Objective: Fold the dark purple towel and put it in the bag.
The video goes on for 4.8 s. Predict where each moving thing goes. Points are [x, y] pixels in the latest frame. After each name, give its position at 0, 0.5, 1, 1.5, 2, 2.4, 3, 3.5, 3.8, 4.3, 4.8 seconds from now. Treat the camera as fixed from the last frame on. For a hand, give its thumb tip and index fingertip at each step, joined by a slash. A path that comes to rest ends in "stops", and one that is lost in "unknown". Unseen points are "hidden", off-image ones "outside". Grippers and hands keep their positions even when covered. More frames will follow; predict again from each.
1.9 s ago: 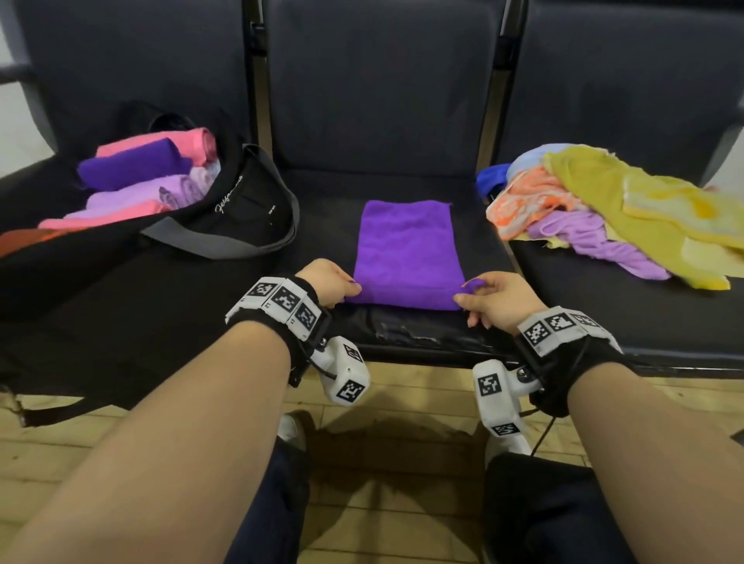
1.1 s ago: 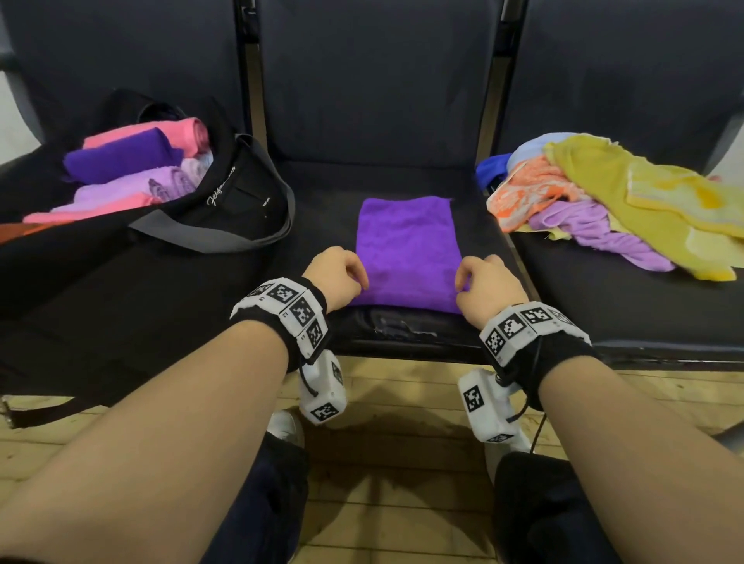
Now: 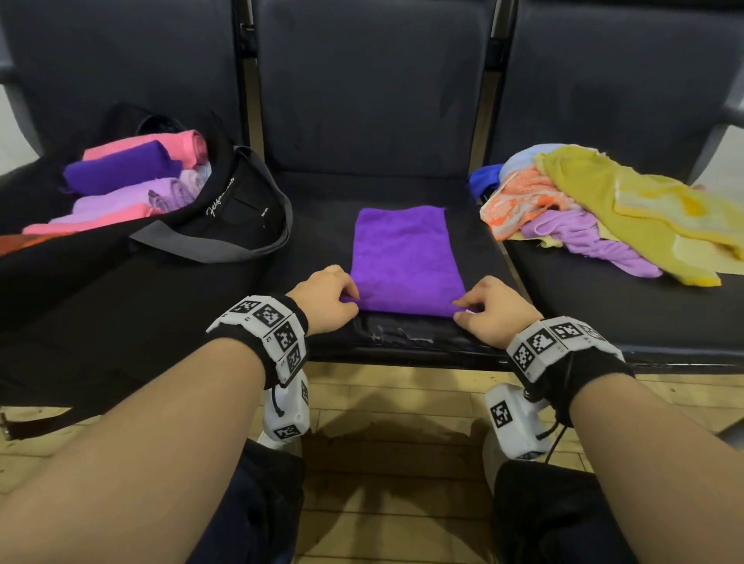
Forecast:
dark purple towel: [403, 262] [404, 262] [404, 274] [404, 272] [408, 278] [406, 285] [405, 278] [407, 292] [405, 294] [410, 291] [409, 300]
left hand: [355, 304]/[359, 302] [355, 281]/[358, 283] [359, 295]/[357, 294] [370, 303]/[366, 302] [355, 287]/[359, 295] [362, 296]/[359, 298] [367, 301]/[369, 288] [365, 286]/[361, 293] [365, 286]/[356, 288] [379, 311]/[381, 295] [358, 277]/[361, 277]
right hand: [452, 312]/[453, 306] [468, 291]/[460, 287] [459, 301]/[460, 297] [446, 312]/[448, 311] [474, 293]/[472, 290] [467, 303]/[461, 295] [451, 303]/[451, 293] [454, 292]/[469, 291] [452, 295]/[469, 285] [448, 317]/[439, 290] [463, 288]/[460, 280]

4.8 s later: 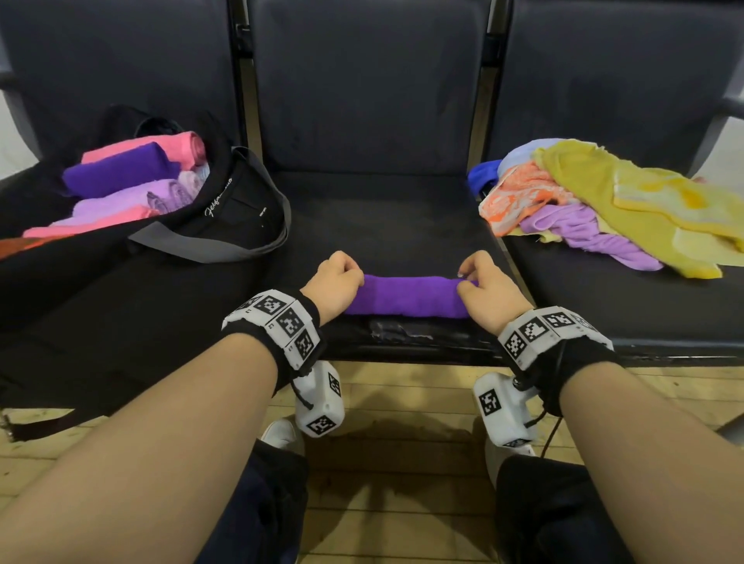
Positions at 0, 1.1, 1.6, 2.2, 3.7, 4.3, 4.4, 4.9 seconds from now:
dark purple towel: [408, 297] [408, 301] [399, 305] [406, 294] [303, 179] [117, 151] [107, 152] [123, 163]
left hand: [357, 274]/[360, 275] [364, 268]/[353, 285] [375, 267]/[353, 296] [365, 300]/[363, 280] [198, 146]/[164, 134] outside outside [17, 128]/[3, 126]
right hand: [462, 284]/[459, 276] [462, 272]/[471, 285] [424, 283]/[463, 311] [443, 311]/[450, 301] [332, 174]/[352, 180] [119, 110]/[129, 113] [107, 109]/[117, 115] [128, 119]/[121, 110]

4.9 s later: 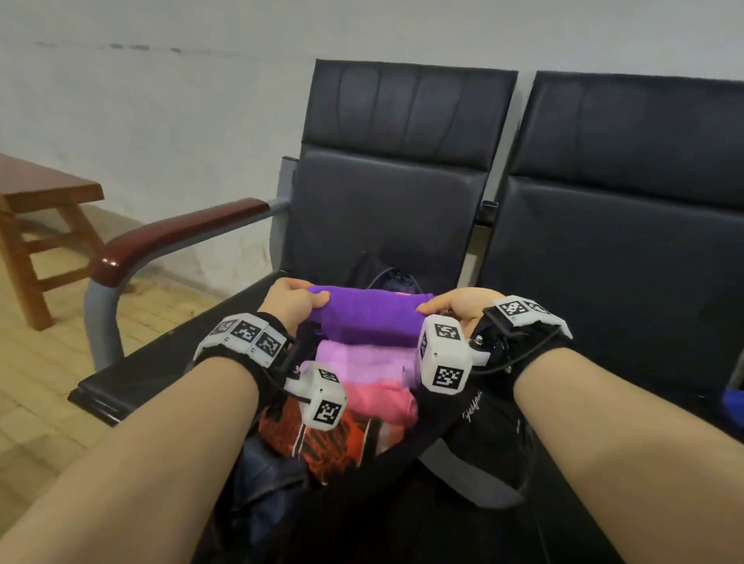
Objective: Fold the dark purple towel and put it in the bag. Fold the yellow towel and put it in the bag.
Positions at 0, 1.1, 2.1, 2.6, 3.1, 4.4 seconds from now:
dark purple towel: [370, 315] [371, 343] [361, 338] stops
left hand: [328, 297]/[316, 291] [336, 322]/[333, 318] outside outside outside outside
right hand: [429, 317]/[438, 319] [420, 337]/[427, 335] outside outside outside outside

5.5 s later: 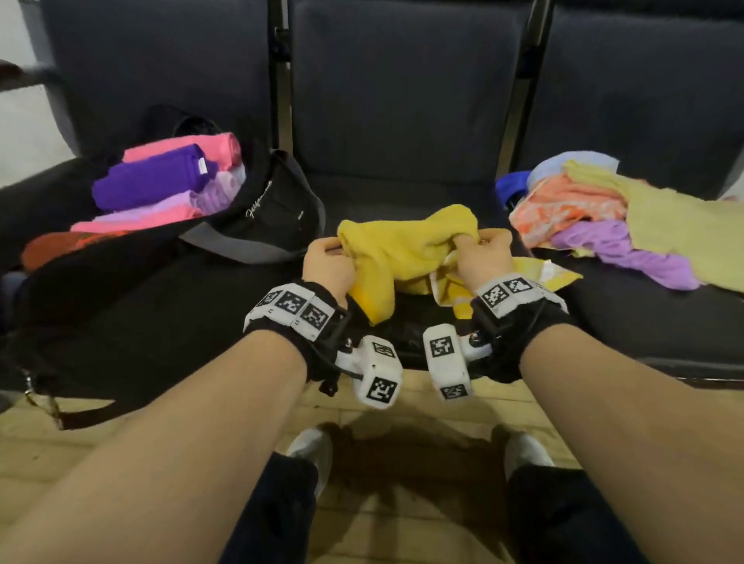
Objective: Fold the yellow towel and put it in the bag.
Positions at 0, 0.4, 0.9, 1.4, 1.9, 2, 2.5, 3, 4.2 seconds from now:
yellow towel with white trim: [407, 254] [416, 245] [438, 264] [427, 258] [450, 253] [454, 266] [444, 258] [406, 241] [453, 258]
right hand: [464, 234]/[477, 234] [458, 210]/[458, 215] [447, 206]/[441, 236] [451, 243]/[459, 239] [522, 213]/[522, 208] [505, 218]/[505, 212] [483, 232]/[491, 232] [487, 235]/[479, 231] [515, 220]/[500, 228]

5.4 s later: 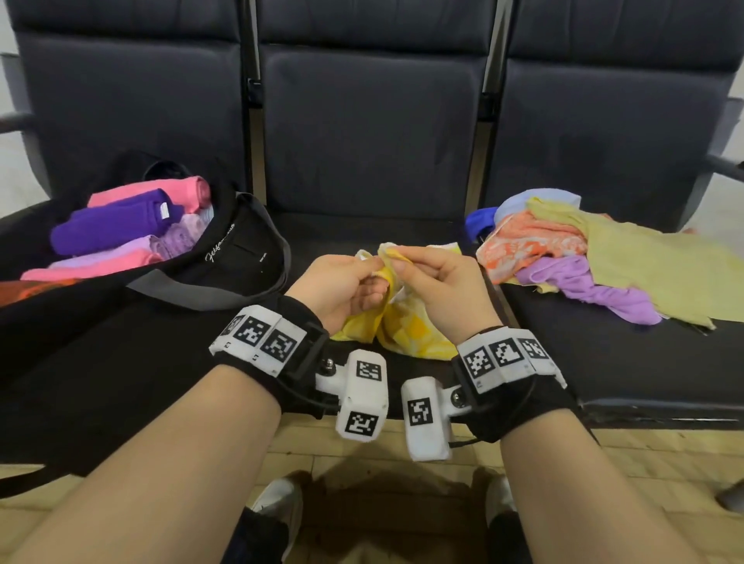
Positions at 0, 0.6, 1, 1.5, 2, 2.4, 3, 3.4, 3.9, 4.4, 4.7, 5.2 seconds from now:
yellow towel with white trim: [401, 312] [398, 313] [412, 315] [406, 314] [405, 312] [404, 317] [384, 310] [383, 311] [377, 301] [389, 199] [376, 223] [399, 185]
left hand: [383, 258]/[387, 271] [379, 268]/[382, 274] [396, 307]/[380, 315] [328, 296]/[323, 298] [307, 312]/[314, 297] [279, 289]/[287, 281] [251, 263]/[264, 269] [244, 272]/[252, 268] [226, 257]/[253, 245] outside/[141, 4] outside outside
right hand: [398, 263]/[390, 244] [384, 290]/[385, 267] [405, 262]/[402, 259] [459, 241]/[455, 254] [510, 240]/[504, 252] [517, 253]/[527, 252] [490, 254]/[503, 254] [492, 257]/[503, 261] [505, 238]/[510, 237] [648, 15]/[645, 32] outside outside

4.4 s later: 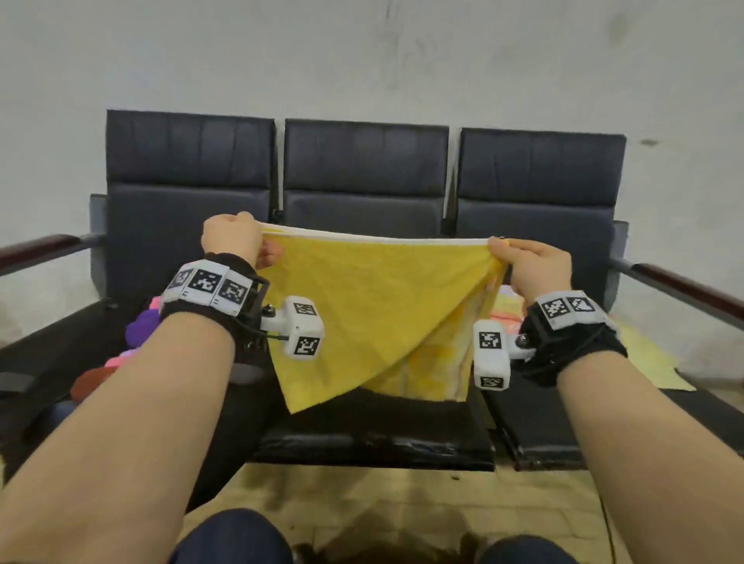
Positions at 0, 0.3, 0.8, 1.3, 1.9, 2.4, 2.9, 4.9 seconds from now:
yellow towel with white trim: [378, 316] [372, 333] [383, 317] [395, 327] [375, 322] [360, 331] [374, 324] [375, 362]
left hand: [243, 226]/[259, 230] [268, 158]/[273, 184] [233, 177]/[255, 187] [242, 181]/[269, 185] [219, 194]/[244, 195] [232, 216]/[256, 210] [238, 197]/[260, 193] [306, 376]/[298, 377]
right hand: [490, 238]/[495, 239] [511, 203]/[513, 204] [506, 208]/[512, 218] [499, 216]/[497, 232] [491, 239]/[489, 244] [484, 260]/[484, 272] [487, 243]/[494, 251] [461, 361]/[463, 368]

